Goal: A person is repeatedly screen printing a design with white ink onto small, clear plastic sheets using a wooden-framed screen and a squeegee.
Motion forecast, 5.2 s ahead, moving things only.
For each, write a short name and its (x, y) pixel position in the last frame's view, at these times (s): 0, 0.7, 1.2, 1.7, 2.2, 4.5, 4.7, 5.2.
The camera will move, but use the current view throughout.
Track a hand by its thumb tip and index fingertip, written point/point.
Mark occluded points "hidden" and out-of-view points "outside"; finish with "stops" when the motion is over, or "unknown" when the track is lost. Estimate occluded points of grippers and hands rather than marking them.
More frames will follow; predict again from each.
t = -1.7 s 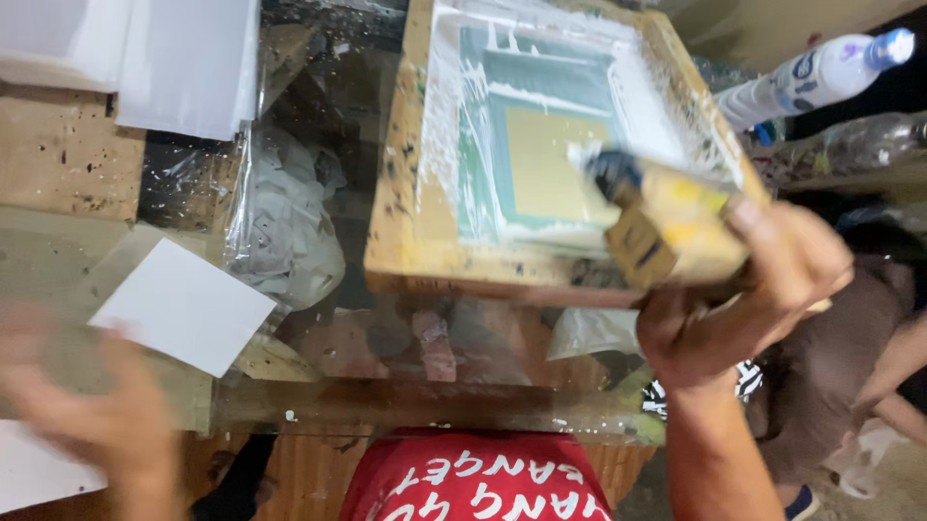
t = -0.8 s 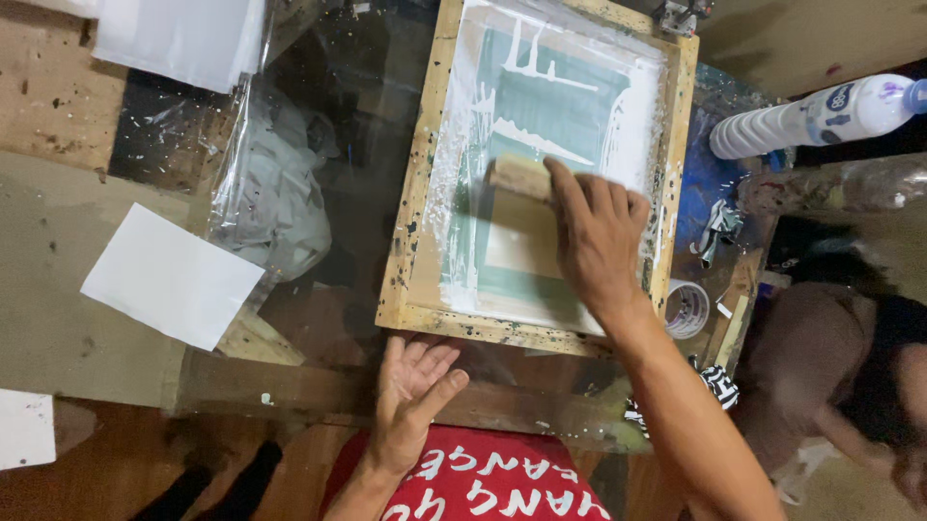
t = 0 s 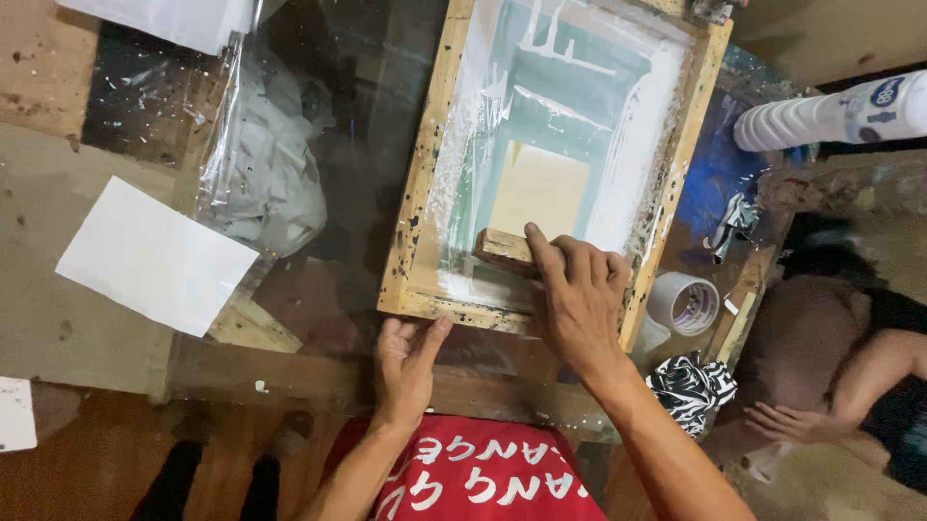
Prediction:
wooden-framed printing screen: (553, 156) (546, 168) (540, 157) (545, 157) (543, 169) (699, 24) (781, 53) (616, 137)
wooden squeegee: (533, 256) (558, 95) (529, 226) (528, 237) (545, 130) hidden hidden (666, 280)
clear plastic sheet with white print: hidden hidden hidden hidden hidden (534, 205) (373, 208) (167, 249)
left hand: (444, 328)/(433, 320) (443, 326)/(429, 301) (449, 315)/(430, 309) (450, 314)/(431, 309) (446, 328)/(429, 303) (516, 166)/(516, 165) (307, 148)/(310, 137) (416, 366)/(378, 298)
right hand: (555, 289)/(537, 237) (558, 154)/(570, 76) (543, 256)/(539, 212) (536, 272)/(537, 223) (545, 175)/(557, 111) outside outside (676, 325)/(695, 295)

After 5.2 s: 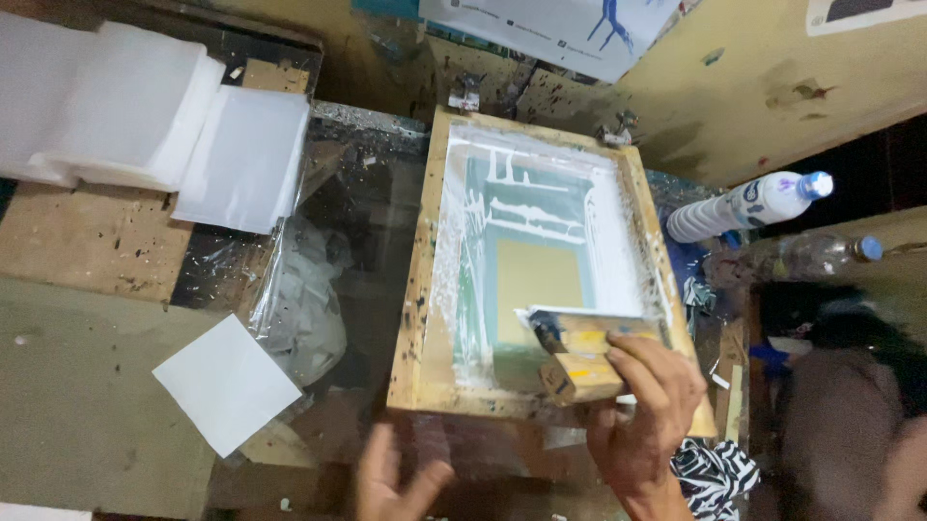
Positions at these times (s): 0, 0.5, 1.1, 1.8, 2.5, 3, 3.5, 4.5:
wooden-framed printing screen: (539, 260) (524, 274) (520, 263) (525, 275) (521, 275) (520, 281) (518, 271) (519, 280)
wooden squeegee: (597, 355) (529, 158) (520, 295) (520, 358) (514, 358) (519, 276) (508, 328) (510, 230)
left hand: (428, 462)/(394, 405) (468, 459)/(429, 426) (458, 453)/(431, 428) (459, 420)/(435, 411) (460, 415)/(432, 404) (456, 418)/(432, 403) (457, 415)/(432, 405) (453, 428)/(429, 402)
right hand: (615, 390)/(617, 362) (542, 178)/(531, 159) (528, 305)/(521, 292) (542, 388)/(524, 345) (530, 390)/(512, 345) (534, 309)/(518, 261) (523, 359)/(509, 317) (524, 265)/(511, 212)

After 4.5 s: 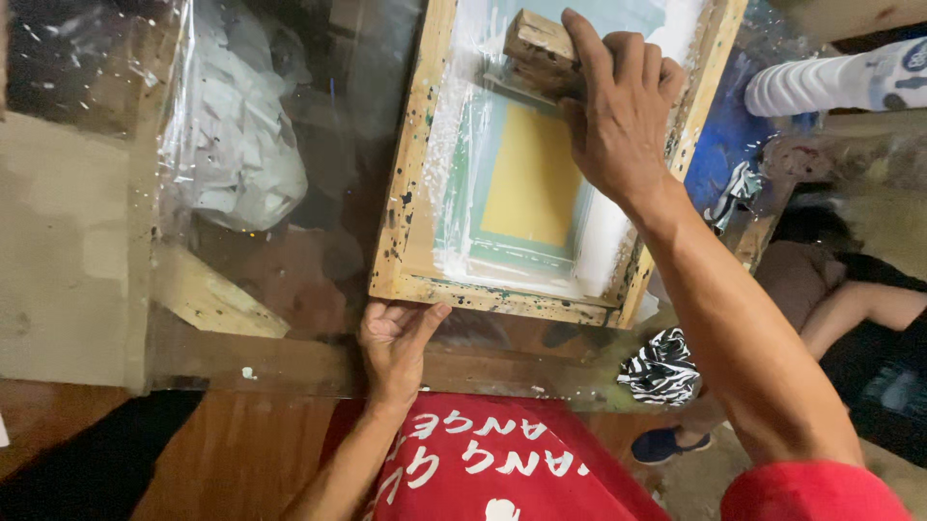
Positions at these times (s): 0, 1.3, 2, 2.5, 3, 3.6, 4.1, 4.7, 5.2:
wooden-framed printing screen: (550, 137) outside outside outside (630, 67) (558, 119) (538, 130) (527, 125) (534, 124)
wooden squeegee: (562, 58) hidden hidden hidden (734, 108) (656, 79) outside outside outside
white ink bottle: (846, 81) (846, 81) (846, 81) (846, 81) (846, 81) (846, 81) (846, 81) (846, 81) (887, 29)
clear plastic sheet with white print: hidden (544, 170) (577, 178) (205, 218) (6, 233) (6, 233) (6, 233) (6, 233) hidden
left hand: (443, 314)/(415, 280) (529, 98)/(528, 86) (551, 128)/(549, 130) (24, 171)/(21, 164) (215, 328)/(165, 285) (448, 314)/(433, 276) (437, 301)/(409, 306) (419, 286)/(407, 259) (422, 289)/(418, 273)
right hand: (568, 118)/(575, 24) outside outside (776, 102)/(787, 83) (426, 364)/(420, 373) (661, 132)/(682, 62) outside (797, 95)/(874, 107) (836, 55)/(909, 53)

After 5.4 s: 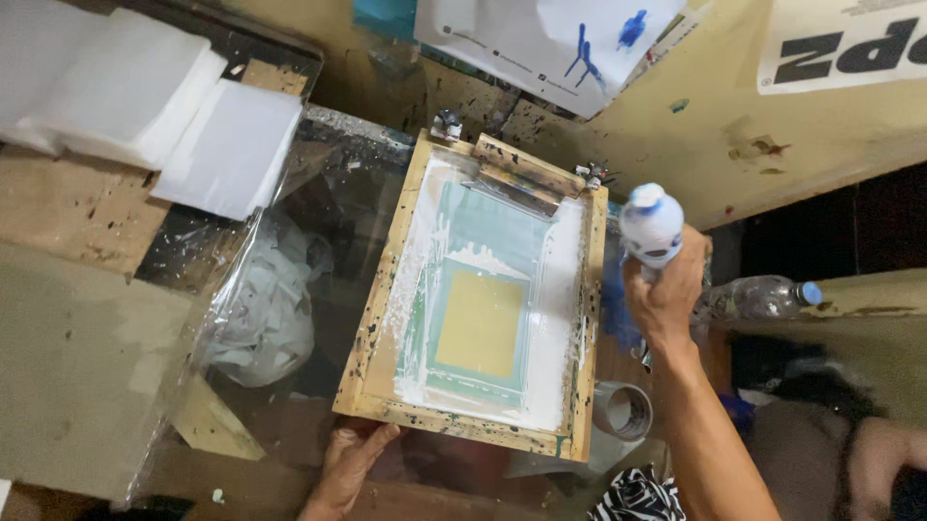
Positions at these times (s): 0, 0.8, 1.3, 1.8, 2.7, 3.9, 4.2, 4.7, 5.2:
wooden-framed printing screen: (485, 289) (478, 301) (480, 299) (486, 296) (484, 291) (453, 296) (471, 289) (489, 292) (484, 295)
white ink bottle: (652, 232) (609, 237) (605, 232) (603, 240) (630, 286) (704, 240) stops
clear plastic bottle with blue cap: (756, 298) (756, 298) (756, 298) (756, 298) (756, 298) (756, 298) (756, 298) (644, 292) (607, 250)
left hand: (397, 435)/(395, 415) (412, 431)/(412, 419) (410, 432)/(412, 418) (409, 430)/(407, 430) (387, 429)/(385, 406) (348, 440)/(351, 425) (376, 435)/(370, 416) (402, 435)/(398, 420) (412, 432)/(411, 423)
right hand: (638, 268)/(668, 240) (611, 244)/(602, 229) (610, 241)/(601, 228) (603, 246)/(589, 212) (606, 310)/(623, 280) (665, 294)/(695, 289) (707, 298)/(757, 313) (650, 330)/(666, 286) (617, 266)/(619, 260)

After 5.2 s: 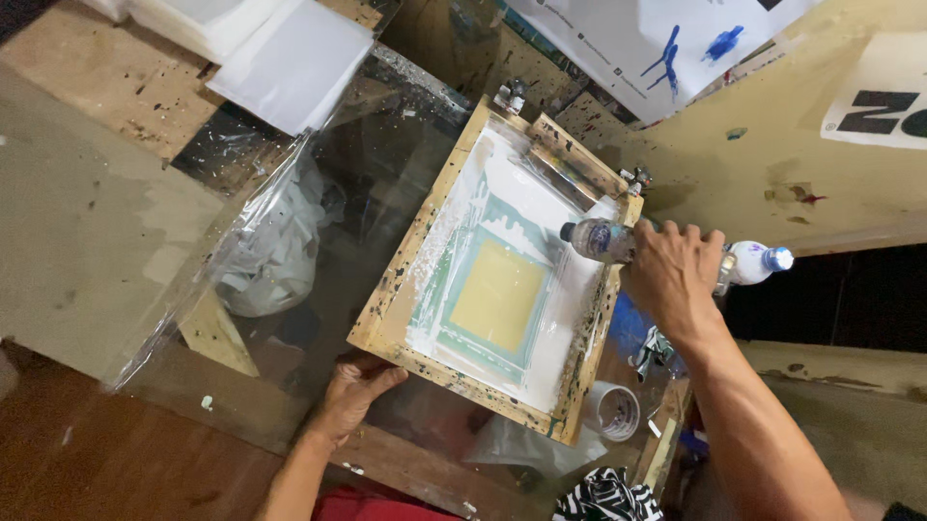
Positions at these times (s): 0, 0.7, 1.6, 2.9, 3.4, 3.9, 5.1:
wooden squeegee: (574, 162) (574, 162) (574, 162) (574, 162) (574, 162) (574, 162) (539, 162)
clear plastic bottle with blue cap: (637, 249) (656, 246) (645, 286) (736, 316) stops
left hand: (404, 383)/(405, 375) (404, 380)/(402, 381) (380, 378)/(376, 363) (392, 384)/(395, 358) (392, 386)/(396, 360) (396, 382)/(397, 356) (384, 387)/(352, 395)
right hand: (643, 267)/(646, 262) (663, 258)/(662, 252) (644, 309)/(653, 291) outside/(708, 518) outside (597, 454)/(593, 479) (548, 172)/(551, 169)

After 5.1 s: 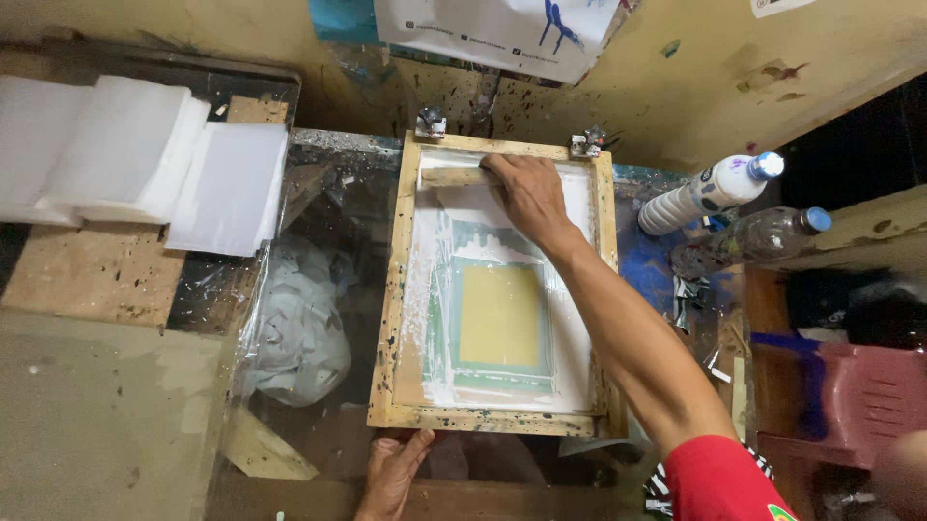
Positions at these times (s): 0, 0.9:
wooden squeegee: (475, 178) (517, 229)
left hand: (430, 440)/(403, 460) (431, 440)/(429, 426)
right hand: (487, 185)/(489, 179) (535, 242)/(533, 225)

